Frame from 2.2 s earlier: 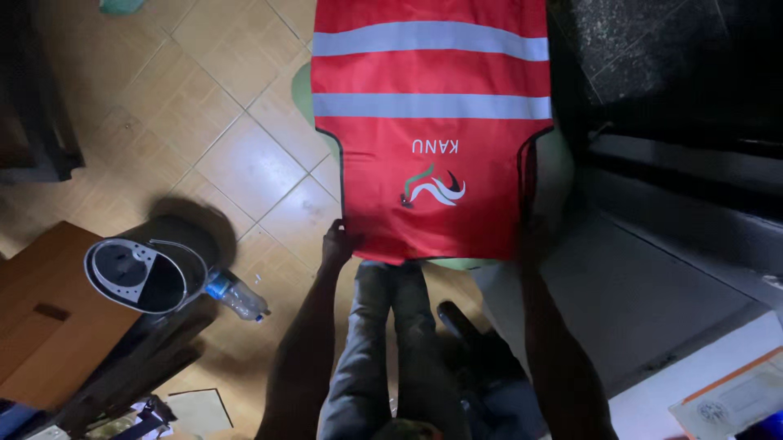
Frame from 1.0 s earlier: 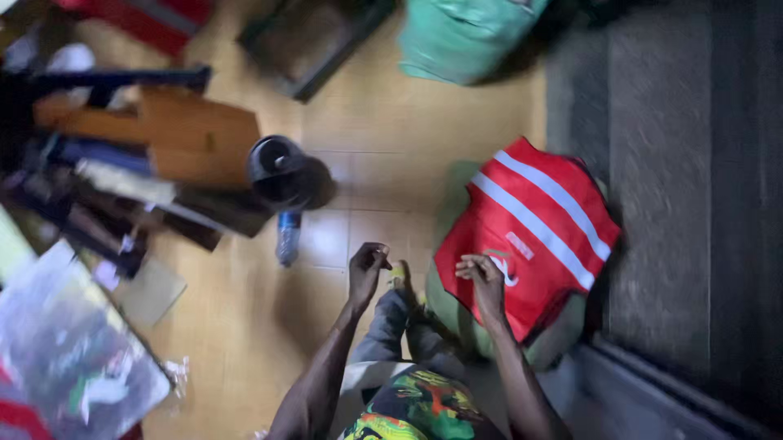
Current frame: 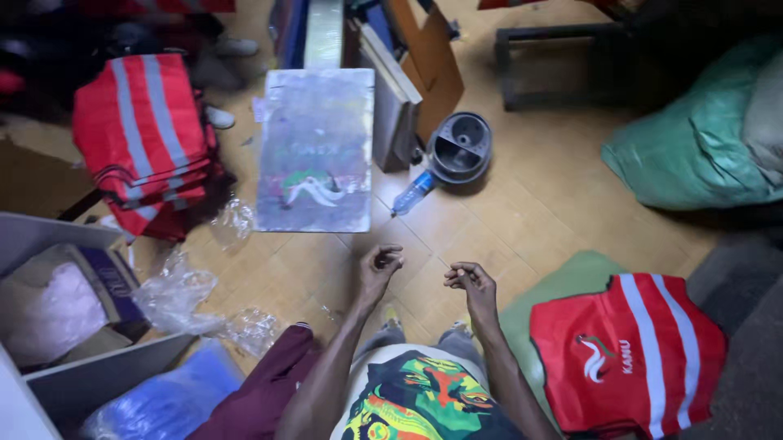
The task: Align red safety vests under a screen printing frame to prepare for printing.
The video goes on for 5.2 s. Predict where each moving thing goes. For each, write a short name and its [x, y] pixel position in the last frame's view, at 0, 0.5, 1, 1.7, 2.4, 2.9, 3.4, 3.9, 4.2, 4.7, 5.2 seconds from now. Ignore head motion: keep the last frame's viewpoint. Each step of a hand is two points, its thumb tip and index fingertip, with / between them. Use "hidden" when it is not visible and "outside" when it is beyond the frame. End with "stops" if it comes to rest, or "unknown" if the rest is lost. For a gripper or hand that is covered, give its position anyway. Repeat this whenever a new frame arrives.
left hand: [403, 259]/[400, 248] [351, 255]/[351, 249] [319, 243]/[321, 236] [308, 225]/[291, 194] [308, 225]/[286, 193] [303, 223]/[288, 196] [288, 244]/[282, 218] [314, 252]/[302, 211] [314, 252]/[303, 211] [313, 253]/[299, 211] [312, 247]/[302, 213]
right hand: [462, 270]/[455, 266] [416, 248]/[408, 246] [383, 248]/[375, 248] [313, 246]/[320, 206] [319, 239]/[325, 202] [329, 249]/[322, 225] [351, 251]/[343, 230] [345, 258]/[340, 218] stops

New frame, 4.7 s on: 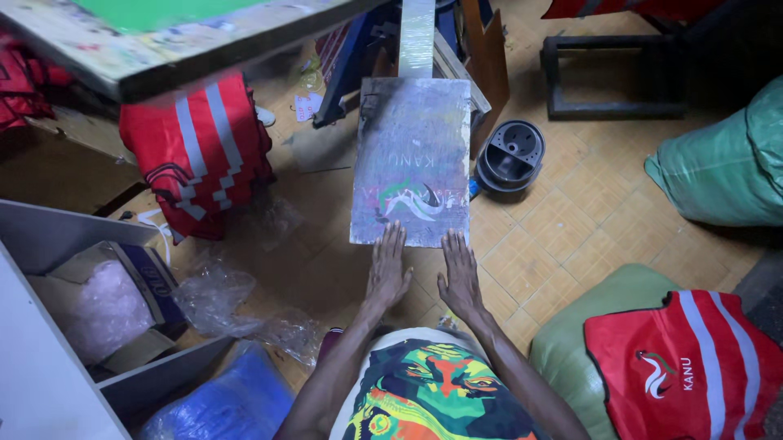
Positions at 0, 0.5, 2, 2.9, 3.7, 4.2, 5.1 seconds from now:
left hand: [411, 271]/[404, 228] [407, 264]/[404, 231] [411, 262]/[400, 239] [420, 283]/[420, 278] [487, 286]/[488, 282] [473, 282]/[475, 276] [487, 289]/[490, 281]
right hand: [440, 277]/[443, 238] [443, 274]/[443, 239] [461, 264]/[469, 238] [425, 293]/[426, 296] [495, 300]/[492, 295] [491, 294]/[486, 290] [503, 294]/[495, 291]

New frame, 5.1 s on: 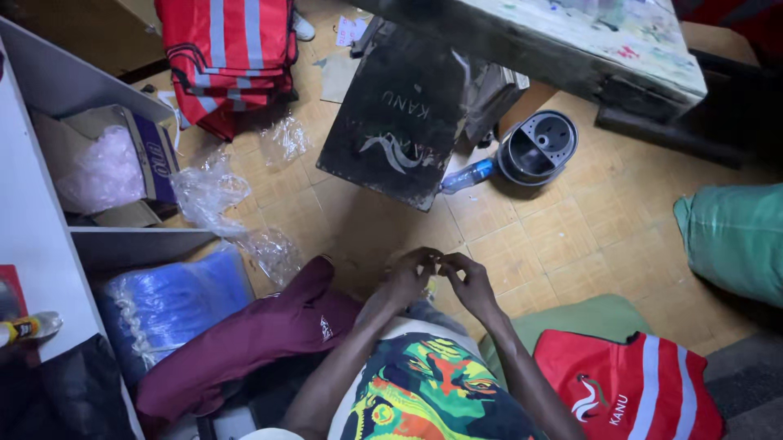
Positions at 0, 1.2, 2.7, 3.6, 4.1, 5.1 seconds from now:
left hand: [432, 258]/[439, 252] [422, 253]/[436, 246] [438, 249]/[425, 260] [486, 278]/[471, 286] [462, 311]/[444, 317] [347, 281]/[352, 281]
right hand: [443, 266]/[437, 262] [435, 267]/[430, 250] [488, 283]/[480, 301] [492, 298]/[493, 314] [492, 271]/[493, 289] [492, 304]/[487, 304]

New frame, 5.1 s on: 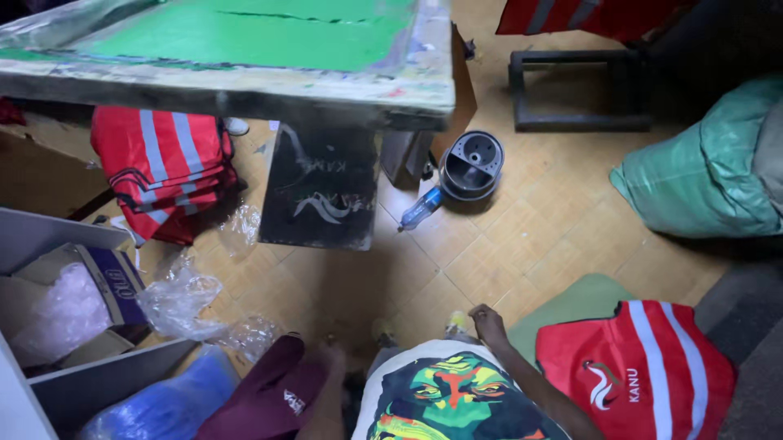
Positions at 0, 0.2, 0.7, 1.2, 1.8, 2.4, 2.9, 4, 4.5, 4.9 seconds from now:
red KANU safety vest: [587, 17] [587, 17] [587, 17] [587, 17] [587, 17] [587, 17] [587, 17] [587, 17] [408, 167] [334, 175]
left hand: [331, 337]/[336, 335] [393, 306]/[400, 297] [411, 306]/[412, 299] [330, 323]/[329, 321] [397, 307]/[397, 302] [376, 328]/[379, 321] [366, 324]/[368, 322] [388, 286]/[392, 281] [411, 238]/[386, 216] [336, 236]/[308, 215]
right hand: [475, 313]/[470, 315] [492, 303]/[486, 304] [524, 294]/[519, 293] [467, 298]/[462, 297] [515, 325]/[506, 324] [494, 302]/[487, 304] [483, 309]/[476, 313] [465, 262]/[466, 258] [436, 249]/[452, 221] [375, 278]/[370, 239]

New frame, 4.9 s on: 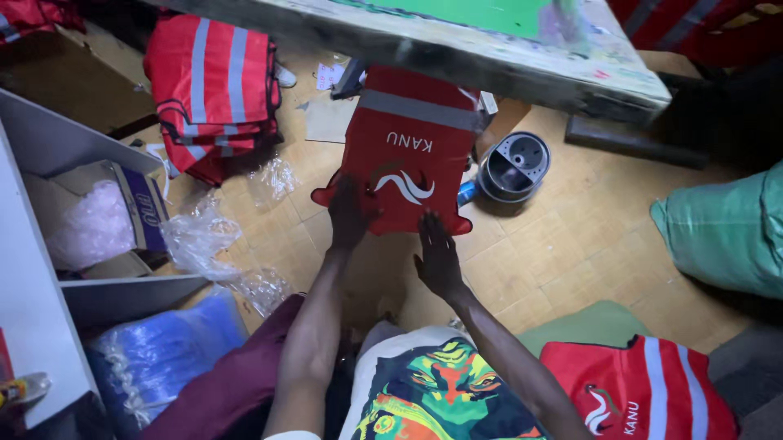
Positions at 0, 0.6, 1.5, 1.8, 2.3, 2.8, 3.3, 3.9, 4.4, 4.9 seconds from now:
red KANU safety vest: [407, 147] [396, 148] [383, 159] [379, 152] [368, 150] [373, 136] [386, 135] [381, 138] stops
left hand: [388, 208]/[363, 181] [326, 200]/[301, 176] [272, 215]/[267, 220] [271, 210]/[270, 204] [309, 191]/[308, 199] [322, 185]/[319, 187] [323, 193]/[320, 193] [336, 176]/[332, 178] [333, 188]/[334, 199] [342, 162]/[334, 163]
right hand: [416, 257]/[421, 218] [446, 230]/[460, 211] [447, 267]/[449, 279] [444, 265]/[449, 269] [396, 245]/[401, 239] [381, 203]/[383, 204] [397, 204]/[401, 194] [389, 179]/[389, 183] [376, 170]/[399, 166] [410, 198]/[404, 207]

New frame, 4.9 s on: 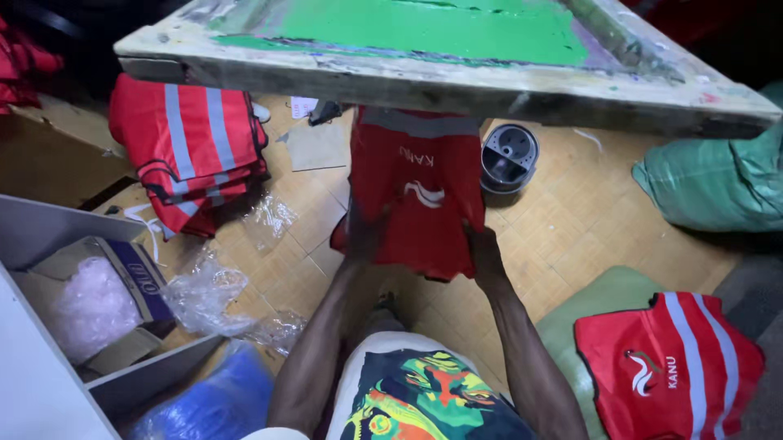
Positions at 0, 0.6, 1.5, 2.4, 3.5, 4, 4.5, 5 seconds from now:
red KANU safety vest: [416, 171] [399, 213] [402, 237] [419, 239] [570, 291] [651, 362] [776, 414] outside
left hand: [386, 201]/[370, 202] [313, 285]/[303, 295] [319, 316]/[311, 295] [332, 290]/[327, 279] [484, 224]/[477, 216] [599, 264]/[591, 258] [780, 349]/[771, 323] outside
right hand: [462, 223]/[457, 232] [468, 306]/[471, 315] [478, 322]/[471, 308] [479, 306]/[485, 287] [664, 402]/[669, 390] outside outside outside

